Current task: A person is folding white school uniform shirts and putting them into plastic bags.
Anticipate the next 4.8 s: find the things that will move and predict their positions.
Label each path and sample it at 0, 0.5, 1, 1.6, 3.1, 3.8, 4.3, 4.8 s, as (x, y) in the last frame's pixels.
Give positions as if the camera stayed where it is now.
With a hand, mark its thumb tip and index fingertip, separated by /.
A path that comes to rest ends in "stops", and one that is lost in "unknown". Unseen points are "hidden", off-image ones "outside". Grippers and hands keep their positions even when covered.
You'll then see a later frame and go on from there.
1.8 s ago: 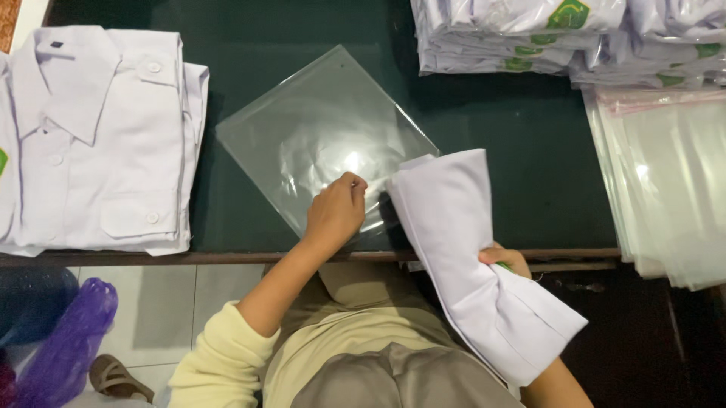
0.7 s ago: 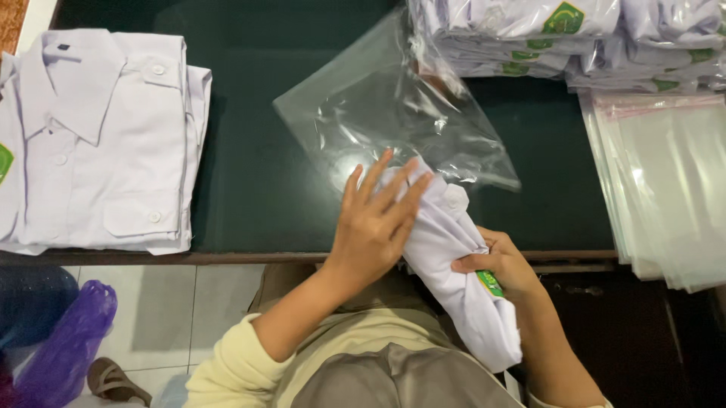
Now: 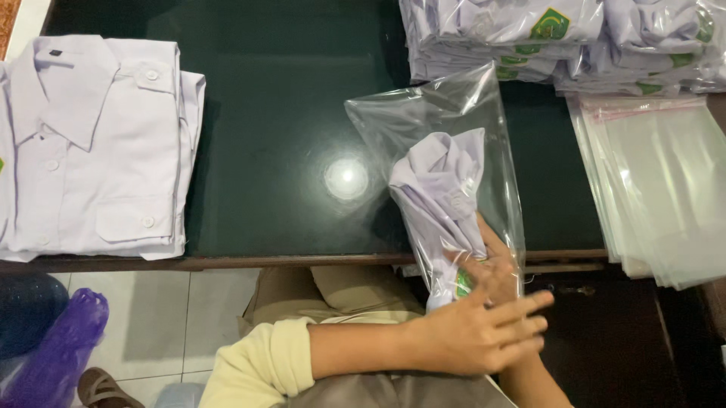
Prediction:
folded white uniform shirt: (442, 215) (469, 233) (506, 233) (526, 225) (420, 196) (440, 195) (430, 192) (425, 183)
clear plastic bag: (448, 181) (484, 205) (516, 211) (528, 208) (421, 188) (440, 190) (431, 186) (426, 181)
left hand: (522, 355)/(540, 351) (499, 291)/(451, 204) (491, 306)/(443, 214) (472, 353)/(494, 328) (396, 277)/(386, 259) (401, 277)/(390, 257) (388, 263)/(393, 260) (386, 247)/(386, 251)
right hand: (448, 259)/(458, 216) (465, 262)/(471, 239) (506, 253)/(480, 231) (526, 254)/(468, 240) (435, 199)/(464, 155) (426, 219)/(446, 180) (367, 203)/(358, 174) (354, 181)/(353, 149)

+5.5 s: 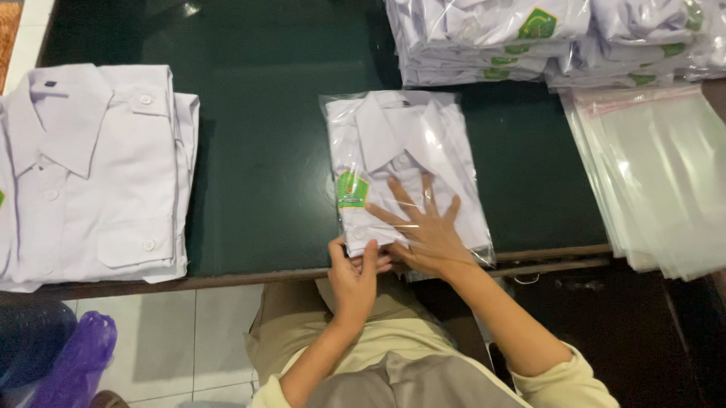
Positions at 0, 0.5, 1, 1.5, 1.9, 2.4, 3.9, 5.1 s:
folded white uniform shirt: (403, 179) (398, 178) (347, 127) (325, 147) (325, 141) (322, 139) (325, 143) (330, 151)
clear plastic bag: (403, 179) (398, 178) (347, 127) (325, 147) (325, 141) (322, 141) (325, 147) (330, 154)
left hand: (373, 250)/(355, 244) (394, 247)/(363, 234) (423, 236)/(404, 185) (377, 229)/(367, 187) (361, 214)/(377, 185) (350, 209)/(363, 180) (352, 224)/(368, 196) (404, 208)/(406, 192)
right hand: (384, 253)/(370, 216) (398, 266)/(393, 217) (431, 185)/(402, 186) (418, 190)/(436, 178) (394, 201)/(428, 173) (399, 191)/(423, 157) (436, 187)/(430, 194) (434, 188)/(441, 172)

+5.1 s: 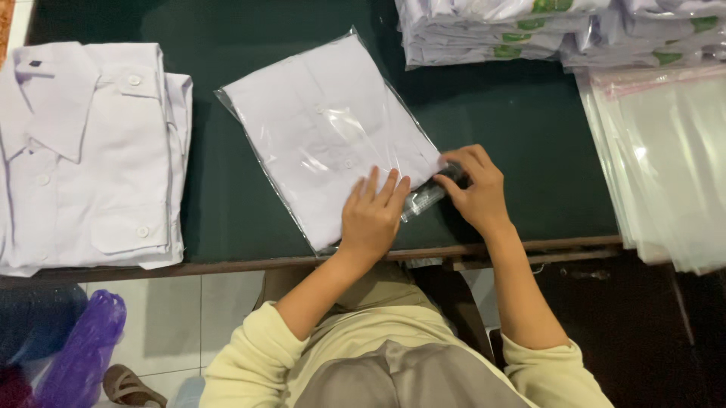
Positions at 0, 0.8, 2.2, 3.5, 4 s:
left hand: (406, 199)/(408, 182) (380, 221)/(384, 198) (304, 269)/(309, 261) (315, 250)/(311, 246) (318, 254)/(310, 253)
right hand: (437, 179)/(445, 162) (440, 183)/(436, 186) (461, 207)/(441, 208) (434, 207)/(434, 211) (432, 213)/(435, 214)

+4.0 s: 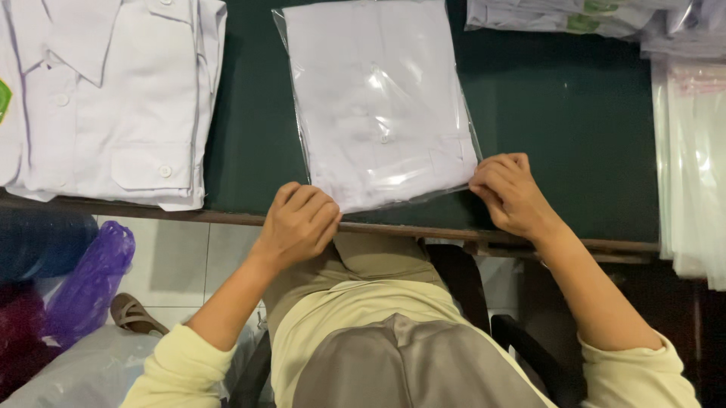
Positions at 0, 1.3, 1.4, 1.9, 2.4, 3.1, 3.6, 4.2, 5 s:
folded white uniform shirt: (380, 102) (382, 91) (383, 90) (379, 91) (380, 84) (383, 122) (388, 122) (389, 114) (389, 114)
clear plastic bag: (380, 105) (382, 97) (383, 96) (379, 95) (380, 84) (383, 122) (388, 122) (389, 114) (389, 114)
left hand: (346, 221)/(337, 218) (399, 191)/(405, 186) (398, 198)/(396, 192) (392, 200)/(396, 188) (383, 201)/(388, 193) (319, 212)/(309, 228) (319, 208)/(307, 214) (351, 240)/(366, 219) (346, 227)/(350, 209)
right hand: (469, 194)/(473, 195) (448, 202)/(449, 198) (448, 202)/(451, 200) (449, 195)/(452, 184) (460, 165)/(462, 169) (458, 199)/(465, 201) (459, 205)/(472, 190) (460, 205)/(469, 190) (470, 188)/(471, 196)

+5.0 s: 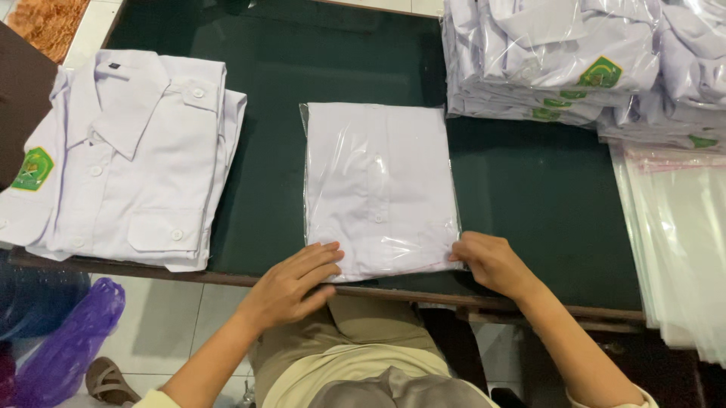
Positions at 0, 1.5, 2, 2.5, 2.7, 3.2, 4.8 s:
folded white uniform shirt: (380, 190) (532, 399) (583, 158) (610, 34) outside (632, 22) (595, 75)
clear plastic bag: (380, 190) (532, 399) (583, 158) (610, 34) outside (632, 22) (595, 75)
left hand: (338, 293)/(342, 276) (394, 352)/(396, 322) (319, 230)/(315, 241) (310, 228)/(304, 253) (312, 229)/(304, 252) (310, 227)/(302, 252) (286, 239)/(274, 220)
right hand: (454, 257)/(456, 264) outside unknown

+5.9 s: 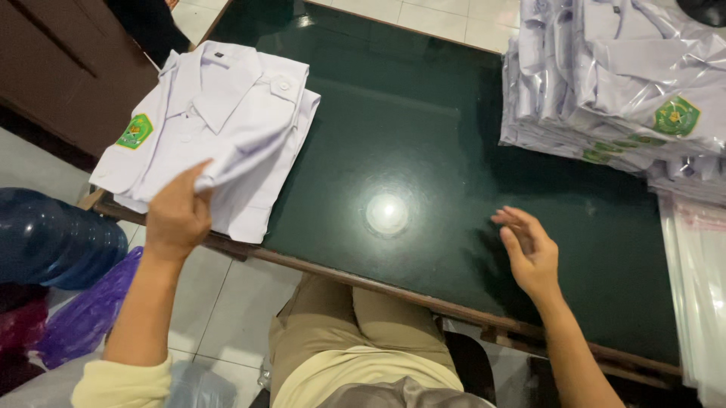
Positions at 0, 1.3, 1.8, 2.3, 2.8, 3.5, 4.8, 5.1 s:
folded white uniform shirt: (204, 127) (459, 232) stops
clear plastic bag: hidden hidden outside outside outside outside (474, 277) (434, 218)
left hand: (217, 191)/(213, 169) (421, 238)/(412, 197) (421, 238)/(414, 198) (423, 238)/(415, 199) (423, 240)/(415, 200) (422, 239)/(415, 199) (407, 217)/(396, 224) (316, 172)/(331, 175)
right hand: (503, 235)/(505, 215) (472, 237)/(499, 195) (697, 263)/(717, 263) outside outside outside (536, 356)/(522, 213) (570, 221)/(567, 219)

